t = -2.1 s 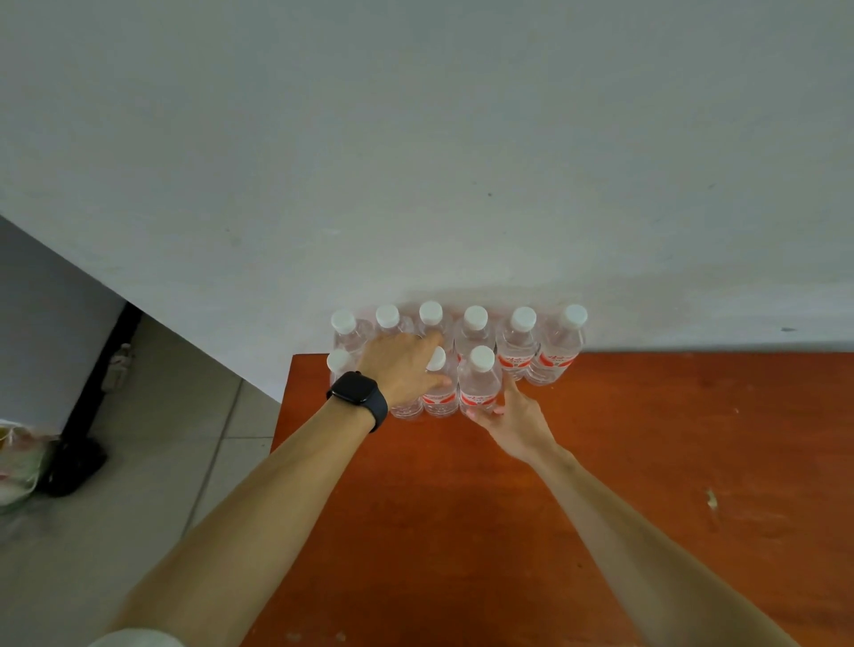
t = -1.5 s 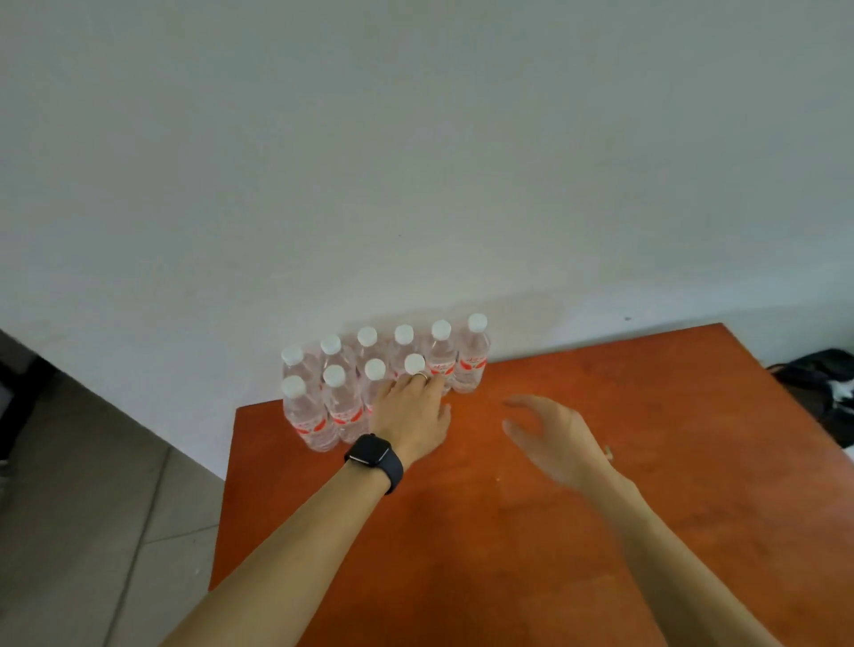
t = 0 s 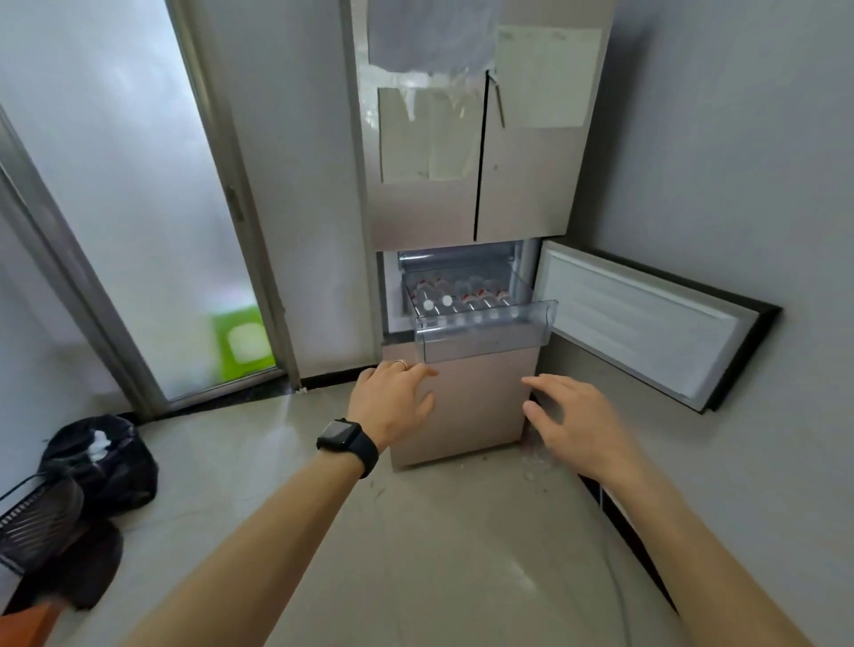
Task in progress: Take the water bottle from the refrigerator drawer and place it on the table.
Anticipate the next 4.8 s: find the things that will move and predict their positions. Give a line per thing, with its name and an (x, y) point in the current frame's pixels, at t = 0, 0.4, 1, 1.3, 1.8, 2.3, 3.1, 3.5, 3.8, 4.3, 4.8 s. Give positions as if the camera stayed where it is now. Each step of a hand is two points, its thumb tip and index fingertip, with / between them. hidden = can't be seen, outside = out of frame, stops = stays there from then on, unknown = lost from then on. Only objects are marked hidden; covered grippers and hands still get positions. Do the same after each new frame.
clear water bottle with red label: (426, 296) (426, 296) (426, 296) (426, 296) (424, 297) (428, 298) (453, 296) (450, 298) (451, 302) (451, 299) (433, 264)
clear water bottle with red label: (444, 293) (444, 293) (444, 293) (444, 293) (444, 297) (457, 295) (477, 297) (472, 298) (470, 304) (472, 303) (468, 262)
left hand: (432, 390)/(435, 366) (458, 322)/(456, 311) (458, 289)/(451, 288) (447, 288)/(435, 291) (432, 290)/(430, 299) (436, 289)/(438, 316) (459, 282)/(449, 280) (463, 294)/(451, 282) (464, 303)/(451, 284) (461, 297)/(453, 287) (453, 250)/(433, 244)
right hand: (527, 406)/(522, 383) (534, 319)/(529, 308) (493, 282)/(488, 279) (465, 285)/(465, 285) (444, 284)/(442, 293) (471, 284)/(463, 300) (477, 275)/(477, 271) (470, 288)/(468, 277) (459, 298)/(460, 289) (463, 298)/(466, 288) (464, 250)/(468, 239)

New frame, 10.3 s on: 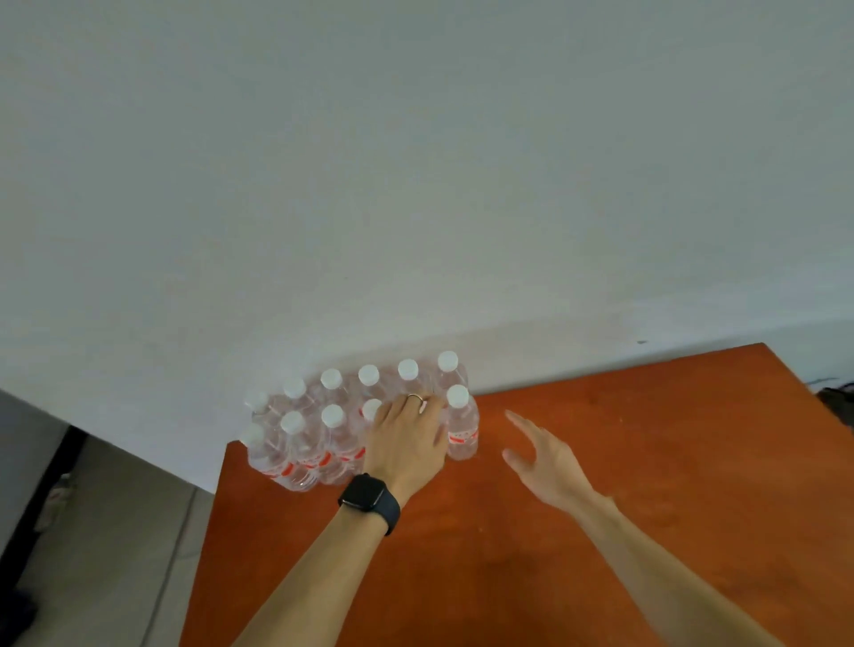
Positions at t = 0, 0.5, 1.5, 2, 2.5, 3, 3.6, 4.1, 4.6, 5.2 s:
left hand: (443, 419)/(443, 396) (793, 542)/(797, 501) unknown
right hand: (503, 450)/(509, 408) outside unknown

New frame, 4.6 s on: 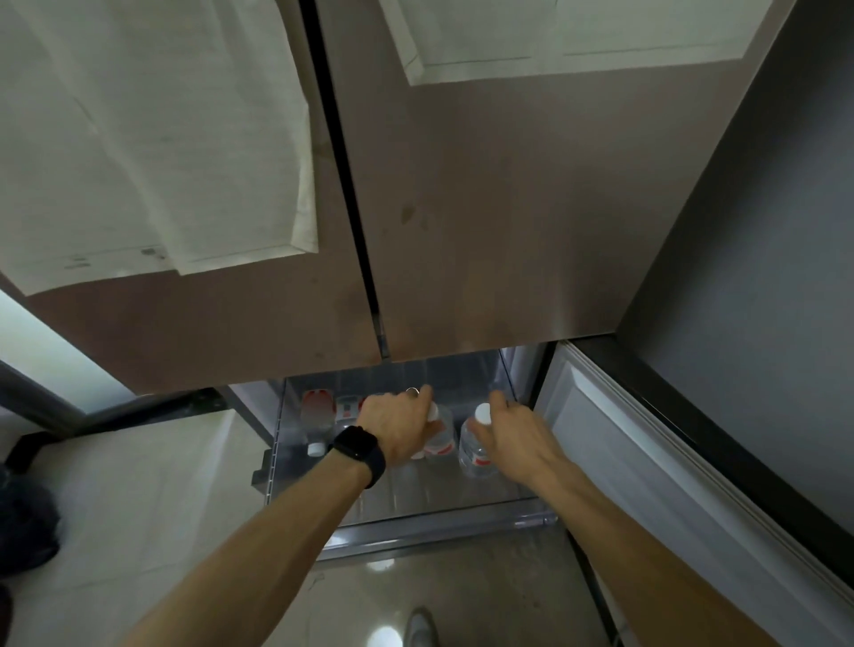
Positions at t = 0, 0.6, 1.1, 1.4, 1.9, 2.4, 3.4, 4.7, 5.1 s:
clear water bottle with red label: (439, 431) (444, 419) (449, 416) (452, 417) (416, 426) outside hidden hidden hidden
clear water bottle with red label: (478, 442) (481, 446) (487, 448) (487, 448) (497, 438) outside hidden hidden hidden
left hand: (443, 417)/(424, 395) (457, 432)/(455, 386) (466, 439)/(458, 410) (471, 447)/(459, 405) (448, 439)/(424, 390) outside unknown
right hand: (475, 418)/(493, 406) (459, 457)/(474, 419) (463, 455)/(495, 424) (458, 451)/(491, 426) (469, 448)/(499, 408) outside/(262, 640) unknown

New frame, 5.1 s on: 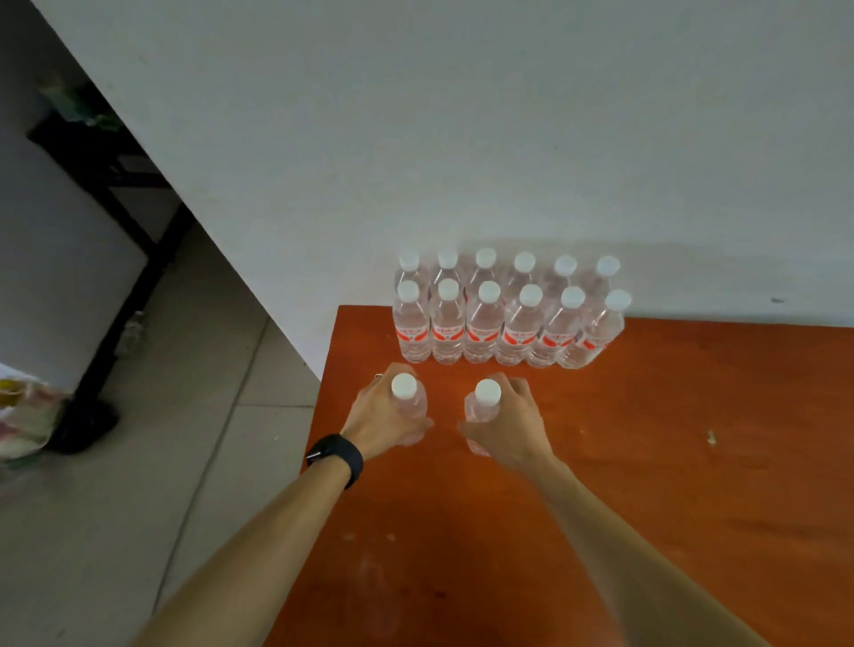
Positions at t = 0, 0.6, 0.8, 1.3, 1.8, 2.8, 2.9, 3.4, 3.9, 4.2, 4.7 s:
clear water bottle with red label: (408, 406) (410, 362) (408, 370) (408, 368) (408, 359) (411, 350) (410, 350) (409, 350) (410, 354) (410, 354) hidden
clear water bottle with red label: (483, 415) (459, 372) (462, 376) (461, 369) (459, 361) (452, 351) (450, 352) (450, 352) (450, 352) (450, 352) hidden
left hand: (434, 418)/(417, 379) (431, 385)/(407, 329) (424, 395)/(398, 346) (423, 382)/(403, 346) (423, 375)/(401, 338) (428, 362)/(403, 321) (429, 362)/(403, 321) (431, 363)/(401, 322) (412, 402)/(389, 376) (530, 463)/(516, 433) outside
right hand: (459, 426)/(481, 380) (433, 390)/(480, 335) (439, 390)/(476, 352) (444, 381)/(479, 342) (440, 371)/(478, 334) (439, 366)/(452, 349) (445, 364)/(450, 356) (450, 368)/(455, 351) (490, 414)/(491, 382) (616, 506)/(616, 478) unknown

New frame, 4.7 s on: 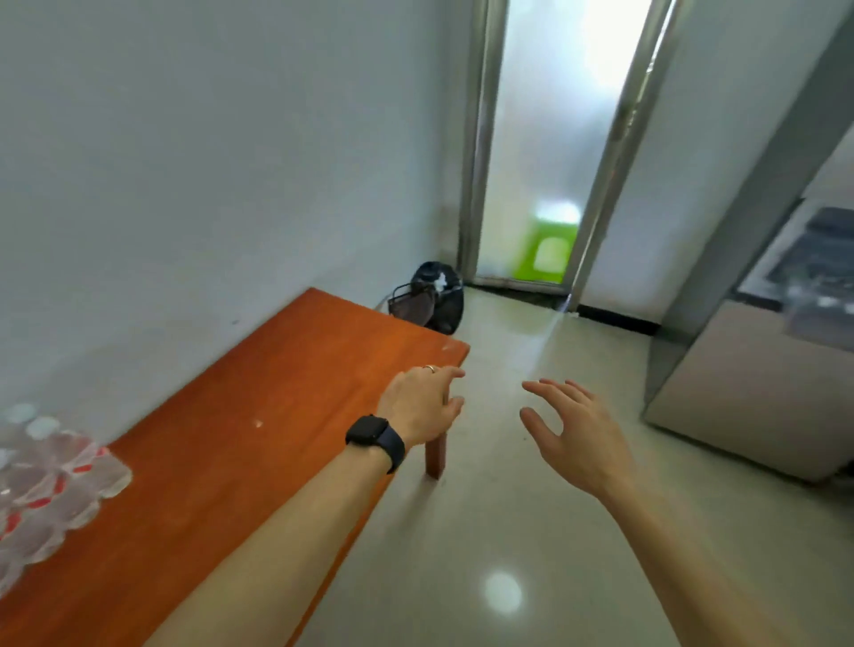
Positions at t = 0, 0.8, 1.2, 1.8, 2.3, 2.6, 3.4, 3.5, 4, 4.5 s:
clear water bottle with red label: hidden (847, 289) (847, 289) (847, 289) (847, 289) (849, 289) outside outside outside outside
left hand: (462, 395)/(464, 370) (853, 280)/outside outside outside outside/(853, 300) outside outside outside outside outside
right hand: (523, 408)/(524, 378) outside outside outside outside outside outside outside outside outside

